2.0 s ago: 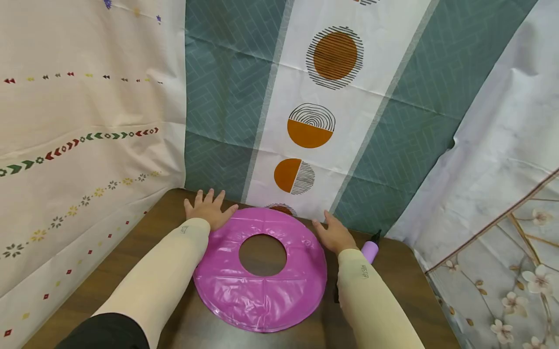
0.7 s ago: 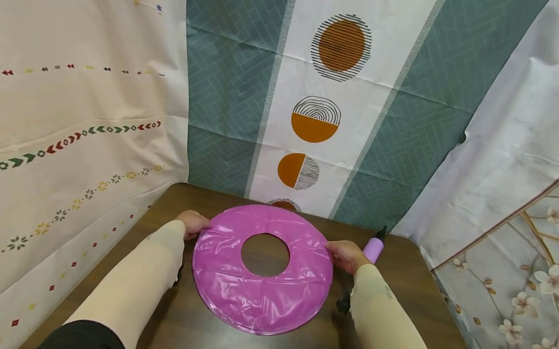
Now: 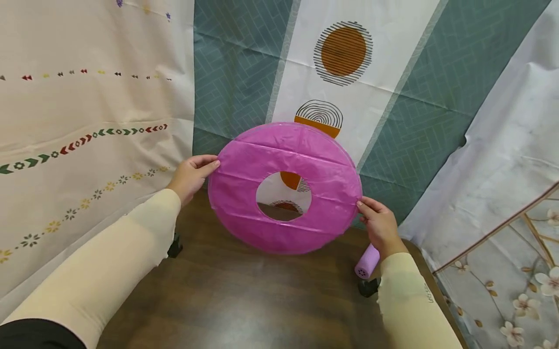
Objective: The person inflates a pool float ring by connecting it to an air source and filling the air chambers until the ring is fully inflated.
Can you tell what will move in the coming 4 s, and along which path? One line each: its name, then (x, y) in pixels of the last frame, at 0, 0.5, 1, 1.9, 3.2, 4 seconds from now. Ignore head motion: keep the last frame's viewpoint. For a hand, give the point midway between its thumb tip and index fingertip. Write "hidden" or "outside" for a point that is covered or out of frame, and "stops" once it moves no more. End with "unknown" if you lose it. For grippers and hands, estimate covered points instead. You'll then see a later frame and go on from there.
pink inflatable swim ring: (284, 190) (273, 239) (265, 259) (261, 257) (250, 255) (251, 256)
purple hand pump with black nozzle: (371, 256) (371, 256) (371, 256) (372, 253) (374, 253) (364, 269)
left hand: (217, 162) (206, 212) (197, 238) (289, 289) (277, 301) (278, 300)
right hand: (354, 201) (341, 241) (330, 267) (381, 254) (372, 252) (350, 262)

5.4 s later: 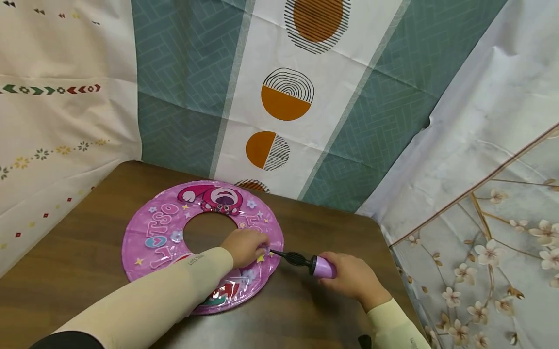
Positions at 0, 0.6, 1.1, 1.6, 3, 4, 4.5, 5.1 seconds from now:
pink inflatable swim ring: (205, 241) (205, 243) (202, 246) (198, 252) (186, 248) (167, 231) (167, 230) (161, 232)
purple hand pump with black nozzle: (321, 267) (320, 261) (318, 262) (316, 266) (293, 257) (279, 253) (277, 258) (290, 254)
left hand: (265, 252) (267, 247) (266, 246) (265, 245) (247, 238) (212, 249) (249, 247) (261, 247)
right hand: (317, 272) (314, 265) (313, 265) (308, 265) (289, 260) (278, 258) (277, 263) (290, 258)

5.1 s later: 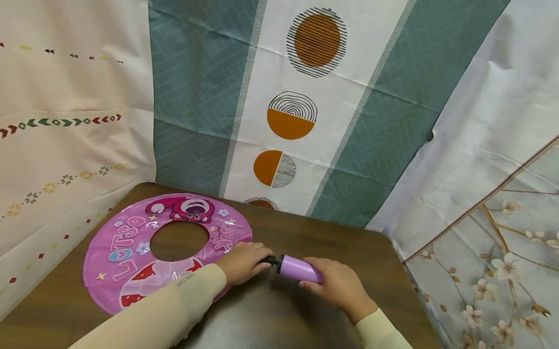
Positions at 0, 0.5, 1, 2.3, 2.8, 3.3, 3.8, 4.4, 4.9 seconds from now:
purple hand pump with black nozzle: (299, 269) (316, 273) (292, 269) (290, 270) (311, 270) (296, 272) (294, 271) (321, 275) (293, 273)
right hand: (299, 274) (320, 277) (286, 273) (283, 274) (310, 275) (291, 276) (288, 273) (320, 282) (286, 275)

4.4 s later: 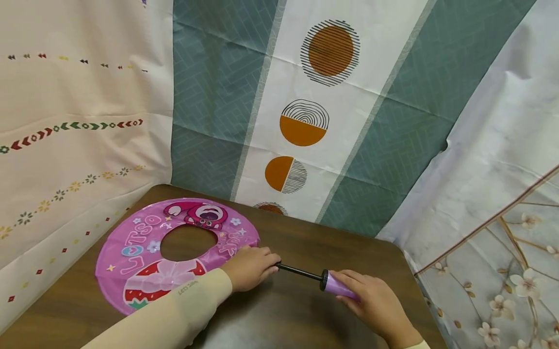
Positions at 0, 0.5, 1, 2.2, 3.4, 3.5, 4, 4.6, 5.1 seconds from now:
purple hand pump with black nozzle: (330, 281) (302, 278) (321, 279) (316, 277) (317, 279) (325, 279) (308, 279) (307, 280) (330, 282)
right hand: (328, 287) (295, 280) (318, 282) (310, 280) (310, 281) (319, 282) (300, 280) (300, 284) (327, 286)

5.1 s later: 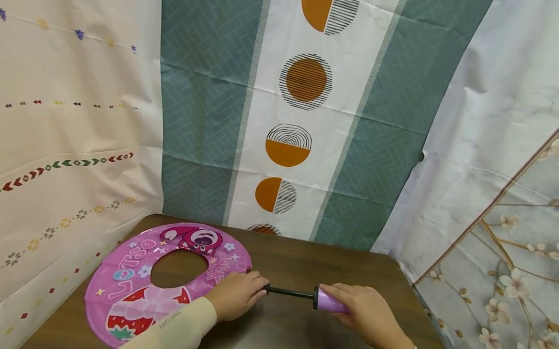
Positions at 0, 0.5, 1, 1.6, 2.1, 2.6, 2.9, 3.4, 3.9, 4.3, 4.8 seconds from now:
purple hand pump with black nozzle: (323, 300) (293, 299) (310, 297) (289, 302) (297, 300) (319, 302) (293, 300) (297, 296) (320, 301) (290, 296) (298, 300)
right hand: (320, 304) (284, 300) (305, 298) (281, 304) (291, 303) (313, 306) (284, 302) (287, 299) (312, 303) (279, 296) (293, 303)

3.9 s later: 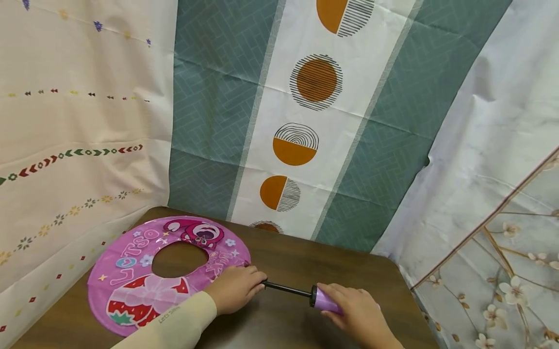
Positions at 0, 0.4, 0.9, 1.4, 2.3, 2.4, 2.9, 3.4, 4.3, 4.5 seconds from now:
purple hand pump with black nozzle: (321, 299) (292, 293) (300, 297) (304, 299) (304, 296) (312, 297) (299, 299) (288, 295) (308, 301) (297, 299)
right hand: (314, 300) (282, 292) (296, 299) (303, 301) (301, 301) (310, 301) (295, 302) (283, 297) (306, 304) (291, 301)

